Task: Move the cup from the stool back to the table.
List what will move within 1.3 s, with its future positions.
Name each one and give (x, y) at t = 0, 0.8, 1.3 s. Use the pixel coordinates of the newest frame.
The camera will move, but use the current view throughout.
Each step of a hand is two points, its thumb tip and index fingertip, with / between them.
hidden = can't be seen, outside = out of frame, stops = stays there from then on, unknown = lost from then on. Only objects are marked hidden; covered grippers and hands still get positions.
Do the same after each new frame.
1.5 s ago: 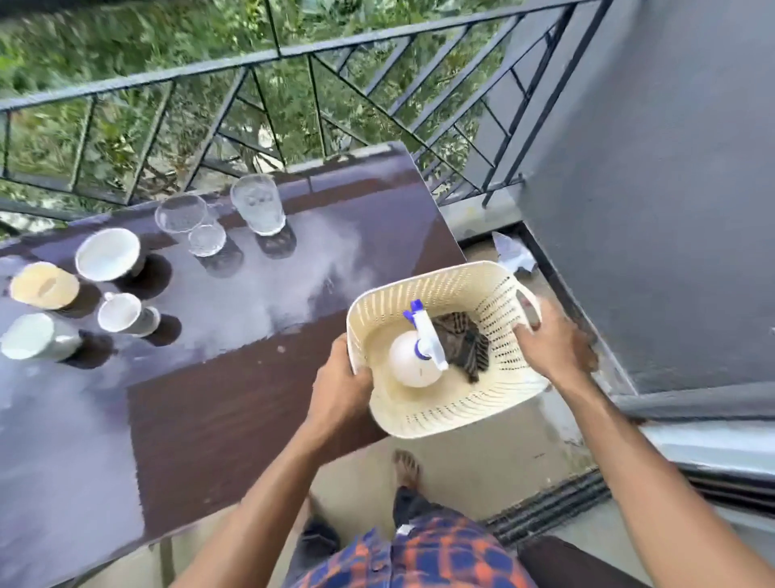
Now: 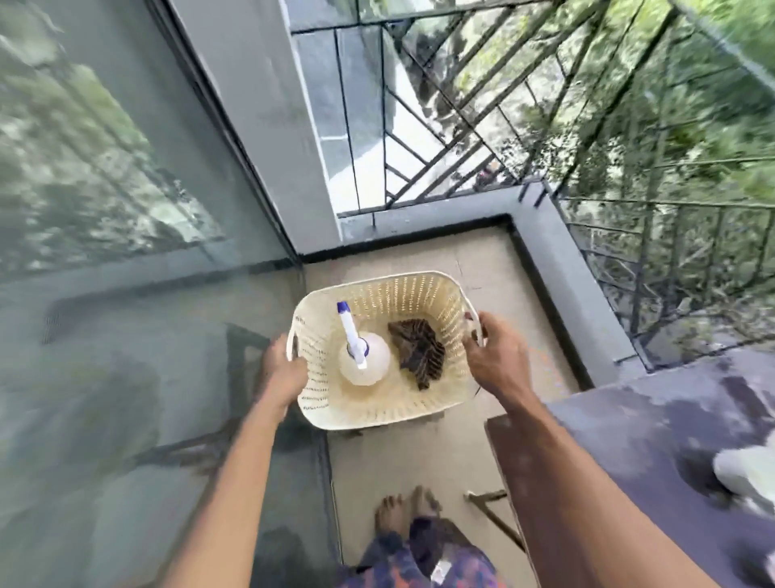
cream plastic basket with spray bottle and cloth: (384, 350) (382, 314) (381, 312)
left hand: (307, 362)/(316, 341) (325, 329)/(335, 313) (329, 325)/(327, 314)
right hand: (462, 330)/(465, 326) (439, 308)/(437, 301) (435, 319)/(440, 309)

